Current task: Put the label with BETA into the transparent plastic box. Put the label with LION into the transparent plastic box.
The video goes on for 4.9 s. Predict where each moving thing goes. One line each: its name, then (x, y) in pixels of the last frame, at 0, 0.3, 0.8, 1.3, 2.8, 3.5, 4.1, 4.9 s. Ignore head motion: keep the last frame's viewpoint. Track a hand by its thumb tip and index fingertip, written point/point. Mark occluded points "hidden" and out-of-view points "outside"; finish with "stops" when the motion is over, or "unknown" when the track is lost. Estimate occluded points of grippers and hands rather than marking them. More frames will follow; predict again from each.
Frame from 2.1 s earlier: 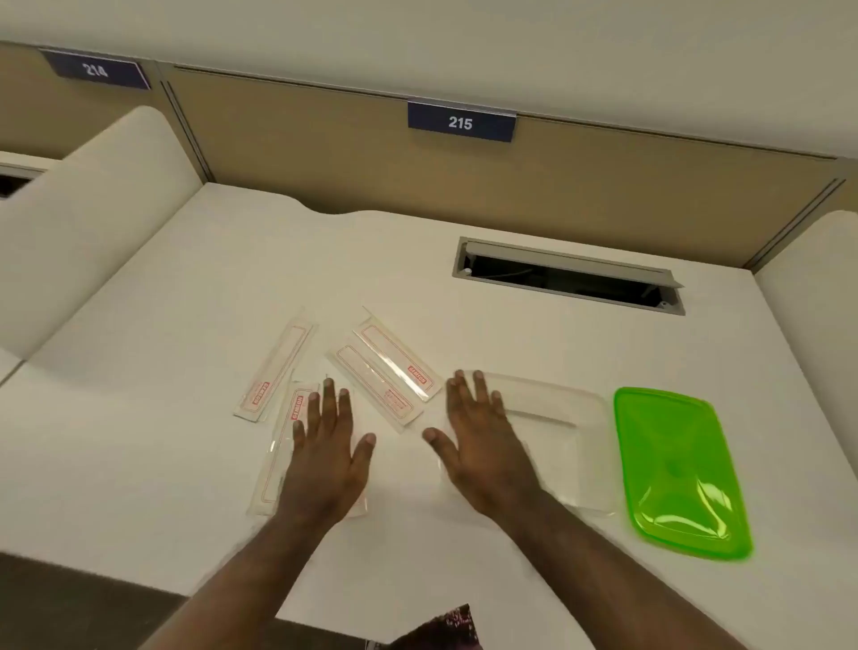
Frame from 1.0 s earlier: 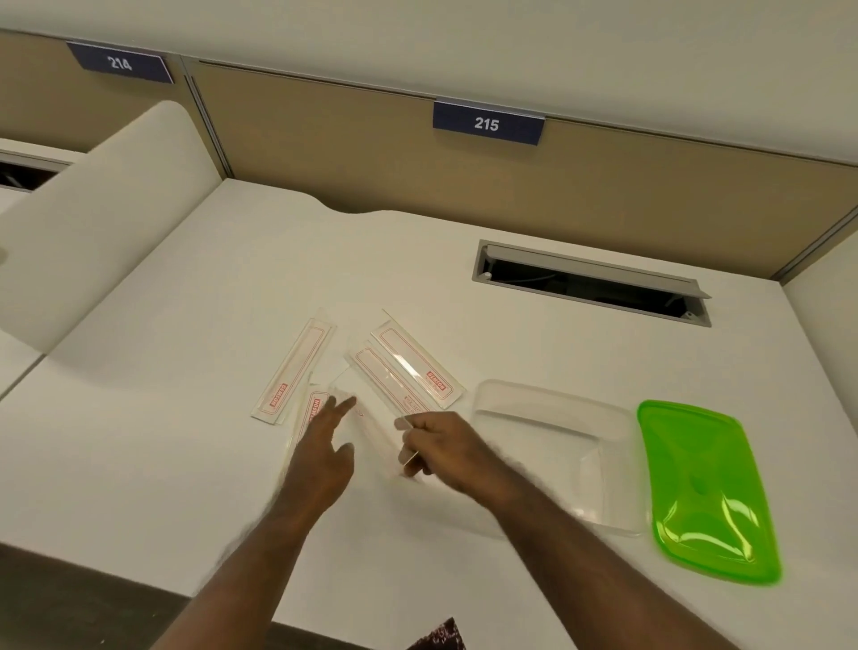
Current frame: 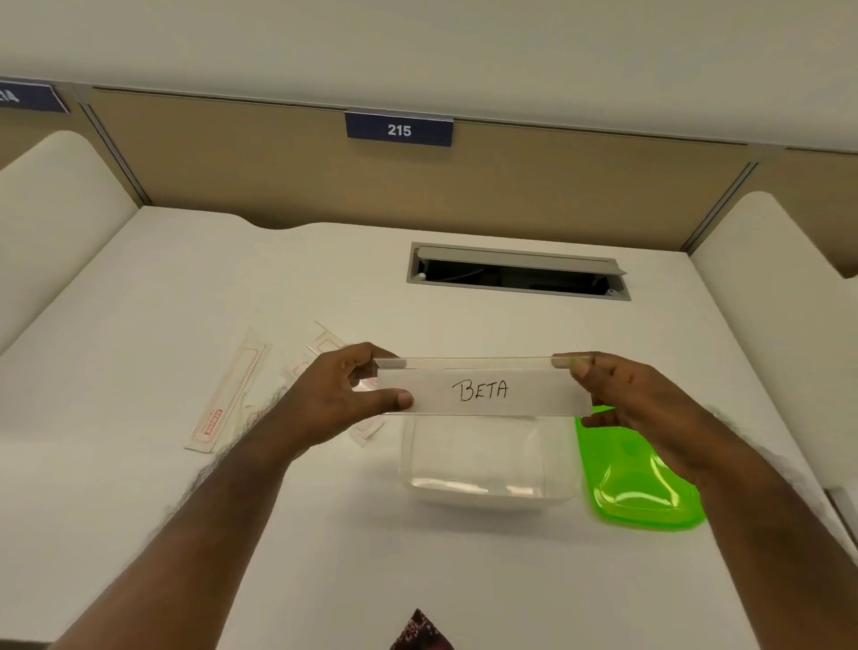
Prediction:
clear label holder marked BETA: (483, 389) (505, 387) (499, 425) (487, 463) hidden (473, 474) stops
clear label holder marked LION: (247, 421) (247, 421) (247, 421) (247, 421) hidden (192, 466) (211, 439) (253, 345)
left hand: (409, 400)/(402, 364) (429, 389)/(423, 357) (439, 430)/(431, 390) (434, 456)/(419, 430) (280, 437)/(257, 397) (217, 502)/(214, 499) (211, 458)/(216, 469) (269, 389)/(274, 363)
right hand: (581, 366)/(551, 366) (596, 387)/(577, 372) (568, 428)/(565, 404) (543, 476)/(553, 463) (357, 414)/(360, 382) (247, 519)/(242, 471) (292, 454)/(273, 416) (311, 349)/(303, 342)

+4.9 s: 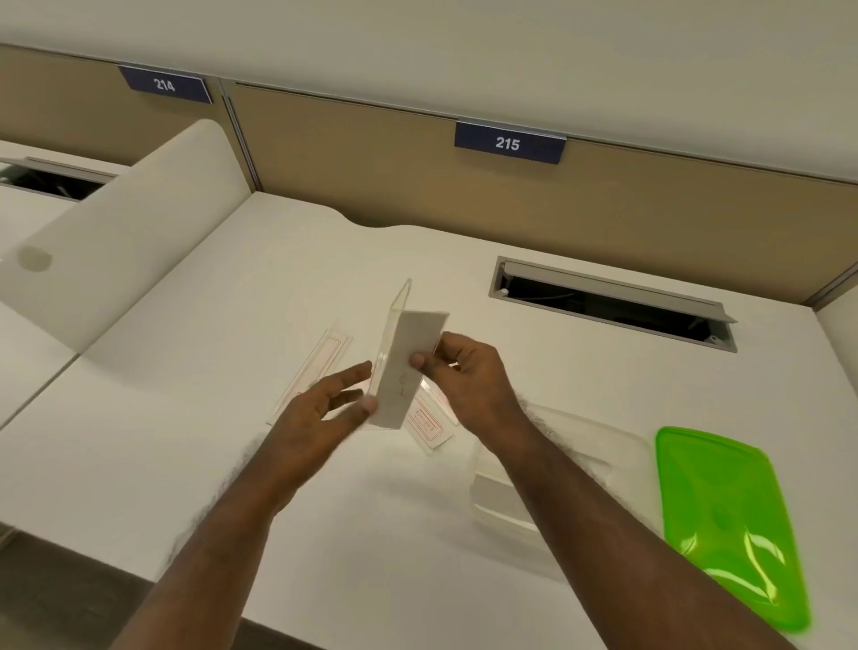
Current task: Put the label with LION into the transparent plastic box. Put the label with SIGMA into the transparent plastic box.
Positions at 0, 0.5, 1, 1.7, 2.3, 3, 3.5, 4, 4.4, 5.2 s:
clear label holder marked LION: (404, 359) (447, 377) (515, 379) (586, 428) (571, 472) (565, 474) (551, 468) stops
clear label holder marked SIGMA: (426, 422) (426, 422) (426, 422) (426, 422) (426, 422) (426, 422) (426, 422) (426, 422) (403, 383) (439, 385)
left hand: (373, 391)/(373, 364) (404, 427)/(390, 381) (446, 397)/(449, 359) (529, 422)/(527, 383) (493, 450)/(494, 450) (499, 442)/(500, 444) (433, 397)/(440, 374) (365, 408)/(374, 368) (373, 413)/(377, 371) (389, 393)/(398, 345)
right hand: (412, 356)/(406, 349) (488, 362)/(492, 347) (612, 372)/(608, 340) (669, 443)/(674, 423) (630, 484)/(641, 478) (630, 479)/(626, 473) (549, 414)/(550, 408) (433, 431)/(440, 421) (438, 420)/(433, 420) (508, 398)/(495, 398)

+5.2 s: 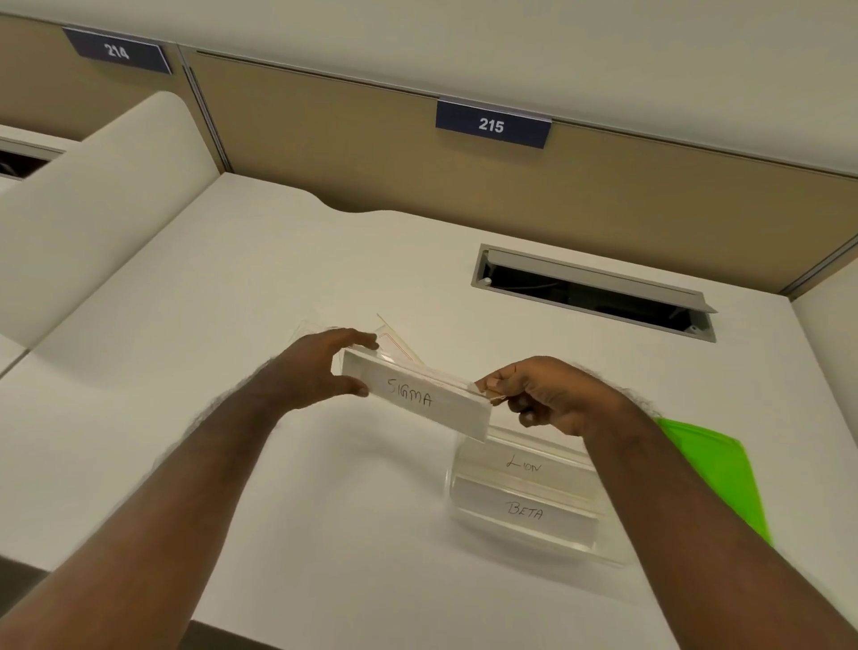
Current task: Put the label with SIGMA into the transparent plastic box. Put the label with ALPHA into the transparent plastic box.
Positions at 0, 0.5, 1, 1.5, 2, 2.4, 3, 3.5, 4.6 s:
clear label holder marked SIGMA: (414, 393) (511, 388) (602, 430) (573, 488) (543, 511) (536, 512) (522, 510) stops
clear label holder marked ALPHA: (399, 348) (399, 348) (399, 348) (399, 348) (399, 348) (399, 348) (399, 348) (413, 369) (427, 350)
left hand: (366, 391)/(375, 340) (422, 386)/(423, 350) (508, 414)/(498, 382) (509, 478)/(499, 439) (477, 477)/(473, 458) (499, 480)/(485, 456) (388, 350)/(385, 330) (379, 353)/(393, 326) (411, 332)/(416, 325)
right hand: (490, 395)/(476, 396) (587, 373)/(561, 369) (664, 427)/(655, 411) (621, 485)/(622, 471) (593, 517)/(610, 504) (577, 507)/(595, 491) (472, 390)/(484, 380) (451, 391)/(456, 384) (486, 376)/(441, 336)

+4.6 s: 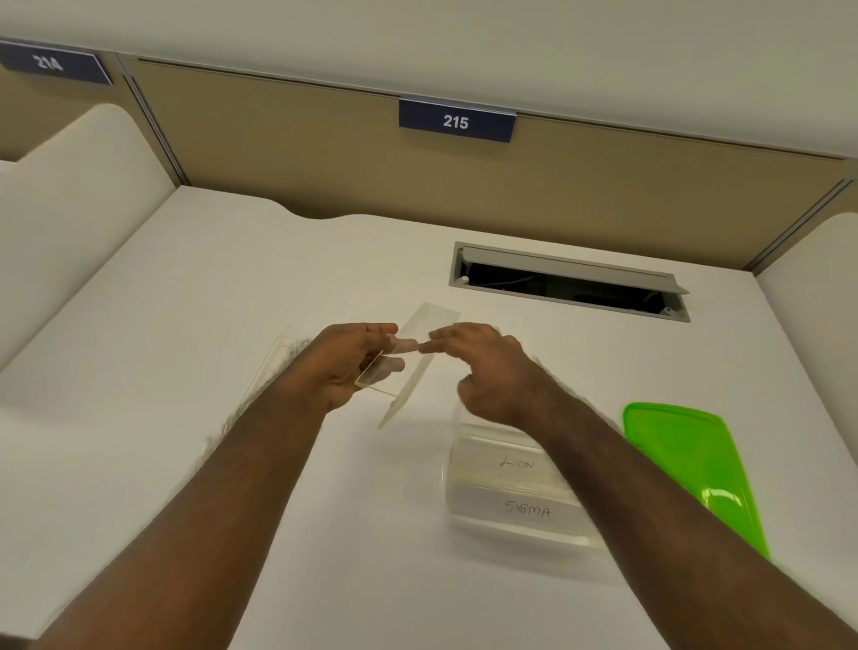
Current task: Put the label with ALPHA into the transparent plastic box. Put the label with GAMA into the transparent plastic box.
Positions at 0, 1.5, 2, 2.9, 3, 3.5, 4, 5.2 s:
clear label holder marked ALPHA: (410, 359) (547, 424) (540, 455) (533, 463) (525, 463) stops
clear label holder marked GAMA: (269, 367) (269, 367) (269, 367) (269, 367) (269, 367) (269, 367) (269, 367) (388, 387)
left hand: (392, 341)/(397, 333) (484, 413)/(491, 390) (463, 449)/(469, 452) (484, 441)/(482, 438) (480, 422)/(477, 407) (339, 410)/(305, 356) (235, 457)/(208, 435) (308, 398)/(328, 404)
right hand: (473, 380)/(424, 343) (618, 429)/(616, 408) (598, 476)/(609, 461) (571, 459)/(586, 446) (562, 439)/(572, 420) (421, 406)/(420, 367) (295, 439)/(283, 388) (452, 377)/(439, 338)

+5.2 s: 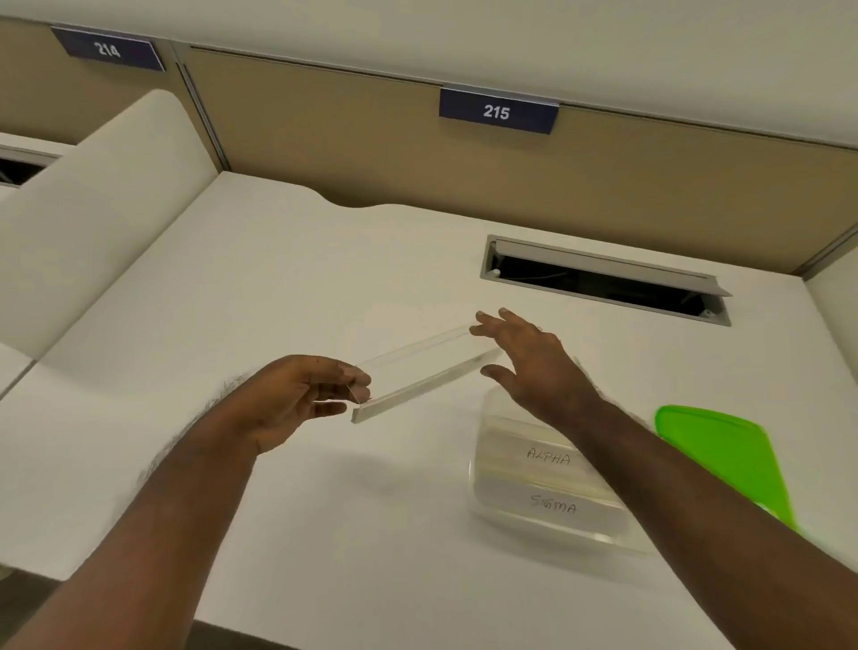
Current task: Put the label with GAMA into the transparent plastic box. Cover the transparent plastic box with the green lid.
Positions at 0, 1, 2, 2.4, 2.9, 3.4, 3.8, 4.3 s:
clear label holder marked GAMA: (424, 371) (610, 433) (592, 506) (658, 527) stops
green plastic lid: (727, 469) (727, 469) (727, 469) (727, 469) (727, 469) (736, 498) (802, 472) (694, 434)
left hand: (345, 378)/(364, 385) (524, 423)/(527, 398) (511, 464)/(502, 450) (639, 470)/(627, 438) (712, 578)/(708, 569) (686, 598)/(687, 588) (757, 558)/(757, 542) (645, 469)/(637, 467)
right hand: (484, 367)/(473, 327) (659, 445)/(660, 419) (610, 492)/(618, 467) (747, 468)/(757, 457) (783, 558)/(819, 545) (814, 571)/(806, 557) outside (797, 467)/(792, 444)

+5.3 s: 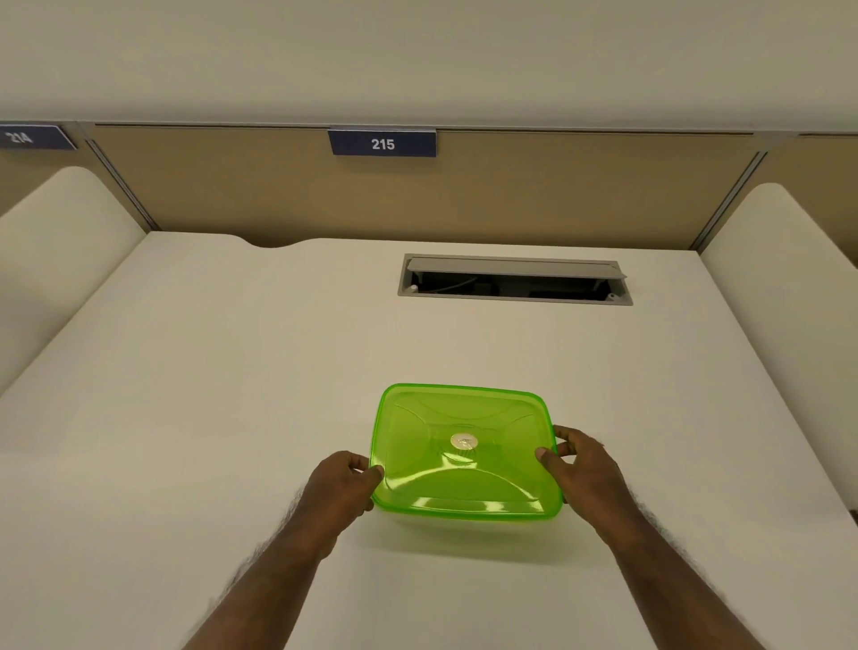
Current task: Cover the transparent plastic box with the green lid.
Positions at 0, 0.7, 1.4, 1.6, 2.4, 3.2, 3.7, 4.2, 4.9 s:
green plastic lid: (464, 450) (461, 455) (462, 458) (462, 457) (462, 458) (462, 457) (462, 457) (462, 457) (483, 444)
transparent plastic box: (464, 469) (464, 469) (464, 469) (464, 469) (464, 469) (464, 469) (464, 469) (462, 475) (485, 461)
left hand: (376, 468)/(371, 474) (373, 478)/(371, 468) (383, 445)/(381, 436) (391, 390)/(392, 408) (395, 398)/(389, 405) (380, 497)/(374, 497) (380, 498)/(375, 511) (385, 501)/(379, 524) (481, 497)/(481, 514)
right hand: (538, 451)/(550, 429) (537, 457)/(544, 431) (538, 463)/(543, 433) (536, 460)/(543, 440) (528, 405)/(531, 416) (542, 483)/(540, 482) (545, 503)/(546, 500) (549, 461)/(556, 454) (553, 395)/(552, 406)

